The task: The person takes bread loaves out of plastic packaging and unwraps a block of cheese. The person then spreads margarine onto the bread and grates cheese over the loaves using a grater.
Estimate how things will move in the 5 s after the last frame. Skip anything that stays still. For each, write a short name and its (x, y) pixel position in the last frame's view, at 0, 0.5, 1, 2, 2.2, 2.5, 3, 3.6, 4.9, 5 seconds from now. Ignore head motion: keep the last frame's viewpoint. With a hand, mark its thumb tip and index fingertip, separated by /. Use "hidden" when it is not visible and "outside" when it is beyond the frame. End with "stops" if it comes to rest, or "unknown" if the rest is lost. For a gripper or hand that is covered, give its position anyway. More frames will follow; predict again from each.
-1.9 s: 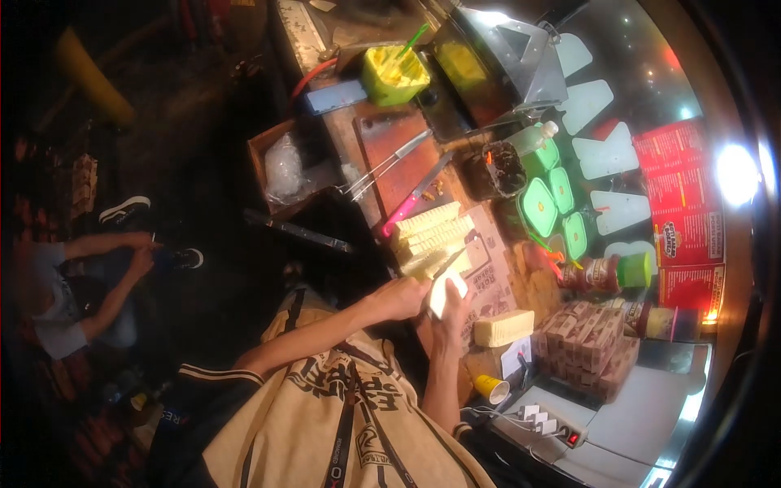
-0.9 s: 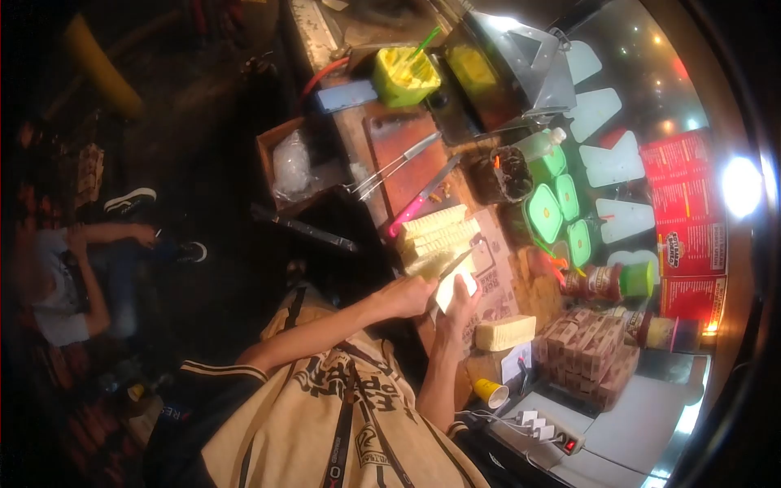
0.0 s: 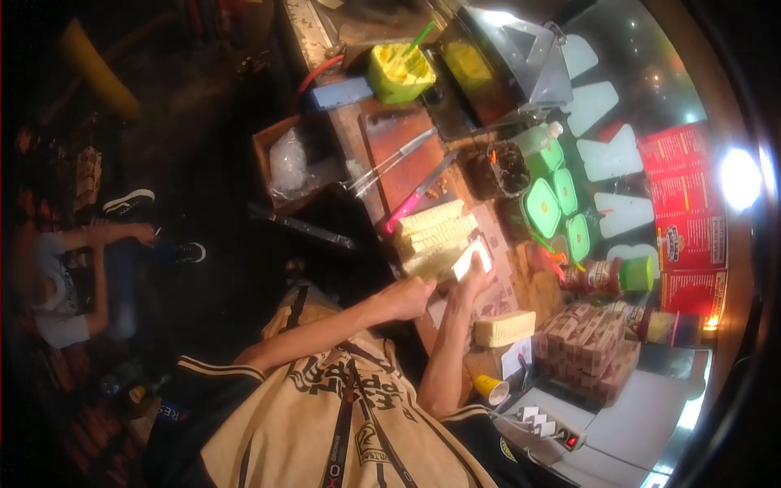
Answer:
white cheese block: (472, 259) (463, 273) (469, 263) (500, 246) (551, 261) (636, 291) (657, 271) stops
flat metal hand grater: (451, 262) (455, 262) (453, 264) (466, 268) (461, 262) (443, 255) (466, 243) (464, 254) (476, 268) (473, 268)
left hand: (424, 295)/(424, 291) (426, 295)/(426, 290) (431, 291)/(428, 290) (441, 296)/(435, 297) (437, 290)/(432, 293) (418, 285)/(416, 294) (442, 271)/(440, 280) (441, 278)/(440, 284) (452, 298)/(453, 302) (451, 300)/(452, 304)
right hand: (474, 256)/(488, 259) (471, 262)/(483, 262) (474, 260)/(484, 261) (512, 243)/(520, 248) (565, 260)/(572, 262) (641, 292)/(654, 304) (660, 282)/(666, 272) (647, 275)/(657, 269) (481, 290)/(493, 281) (475, 288)/(488, 281)

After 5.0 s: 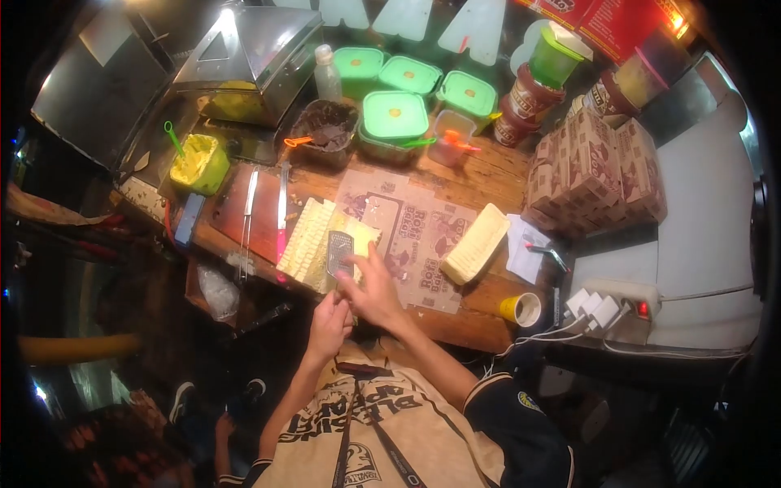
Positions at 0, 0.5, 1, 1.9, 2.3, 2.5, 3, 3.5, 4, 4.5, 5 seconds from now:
flat metal hand grater: (340, 254) (360, 257) (355, 256) (341, 285) (360, 244) (350, 264) (364, 240) (351, 263) (358, 240) (351, 250) (350, 250)
left hand: (345, 299)/(354, 299) (370, 319)/(360, 297) (348, 344)/(339, 325) (302, 332)/(298, 321) (295, 331)/(294, 323) (290, 330)/(290, 322) (286, 325)/(287, 316) (275, 294)/(273, 284) (297, 244)/(284, 229) (308, 240)/(291, 223) (312, 242)/(298, 227)
right hand: (343, 276)/(355, 255) (356, 283)/(361, 264) (373, 276)/(362, 265) (368, 291)/(354, 283) (383, 261)/(374, 251) (378, 270)/(368, 262) (390, 252)/(382, 242) (380, 275)/(370, 266) (386, 252)/(378, 242) (383, 275)/(373, 261) (377, 277)/(370, 263)

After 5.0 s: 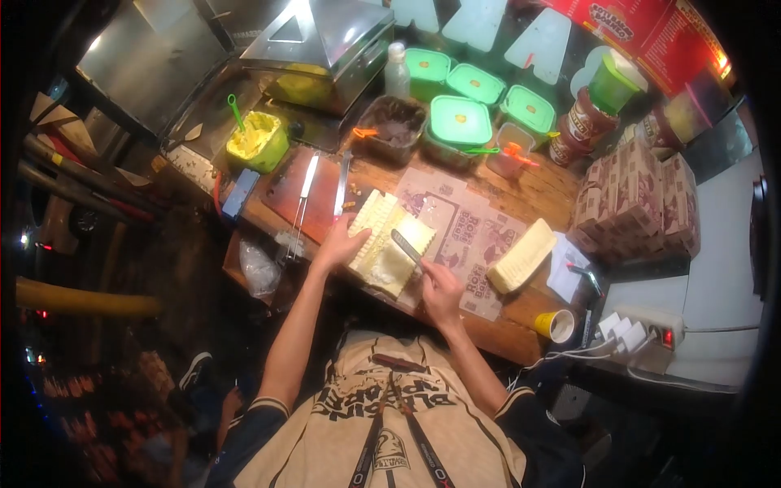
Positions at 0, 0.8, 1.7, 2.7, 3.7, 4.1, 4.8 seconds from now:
flat metal hand grater: (405, 245) (527, 245) (524, 246) (521, 241) (627, 59) (628, 60) (602, 39)
sliced ridged bread loaf: (389, 242) (393, 244) (407, 247) stops
left hand: (369, 232)/(356, 215) (381, 244)/(364, 217) (413, 248)/(404, 218) (432, 257)/(426, 222) (313, 299)/(299, 279) (315, 301)/(299, 282) (310, 304)/(297, 287)
right hand: (430, 274)/(426, 259) (529, 277)/(535, 264) (423, 264)/(444, 250) (529, 269)/(539, 263) (644, 74)/(643, 67) (651, 72)/(647, 68) (617, 60)/(618, 54)

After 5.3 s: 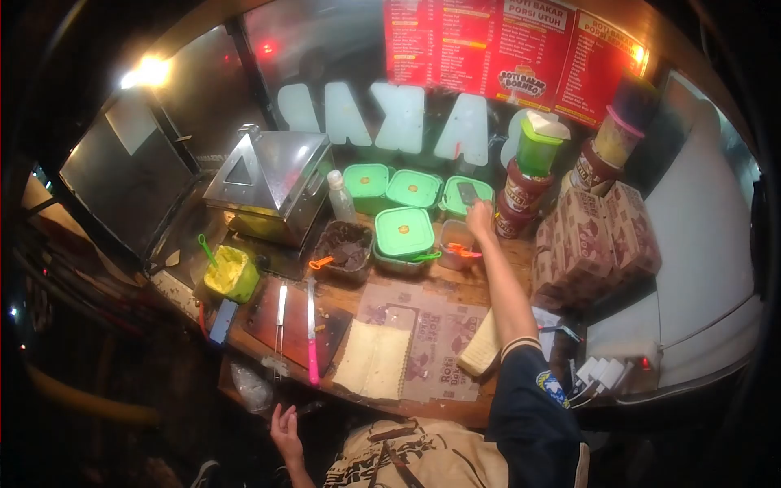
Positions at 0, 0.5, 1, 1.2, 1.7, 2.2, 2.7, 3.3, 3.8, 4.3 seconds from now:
sliced ridged bread loaf: (482, 344) (487, 338) (488, 353) (469, 374) (445, 365) (367, 357) (364, 359) (350, 356) (337, 352) (327, 351)
left hand: (292, 416)/(280, 405) (356, 395)/(352, 378) (454, 356)/(453, 354) (458, 363)/(459, 364) (437, 371)/(410, 351) (363, 363)/(336, 342) (360, 359)/(337, 339) (335, 357)/(325, 341) (332, 356)/(324, 338) (315, 357)/(311, 335)
right hand: (469, 207)/(473, 200) (496, 322)/(528, 313) (488, 358)/(514, 338) (472, 384)/(494, 357) (472, 374)/(460, 361) (401, 373)/(401, 348) (406, 373)/(414, 345) (392, 374)/(408, 348) (400, 390)/(420, 370) (448, 383)/(467, 363)

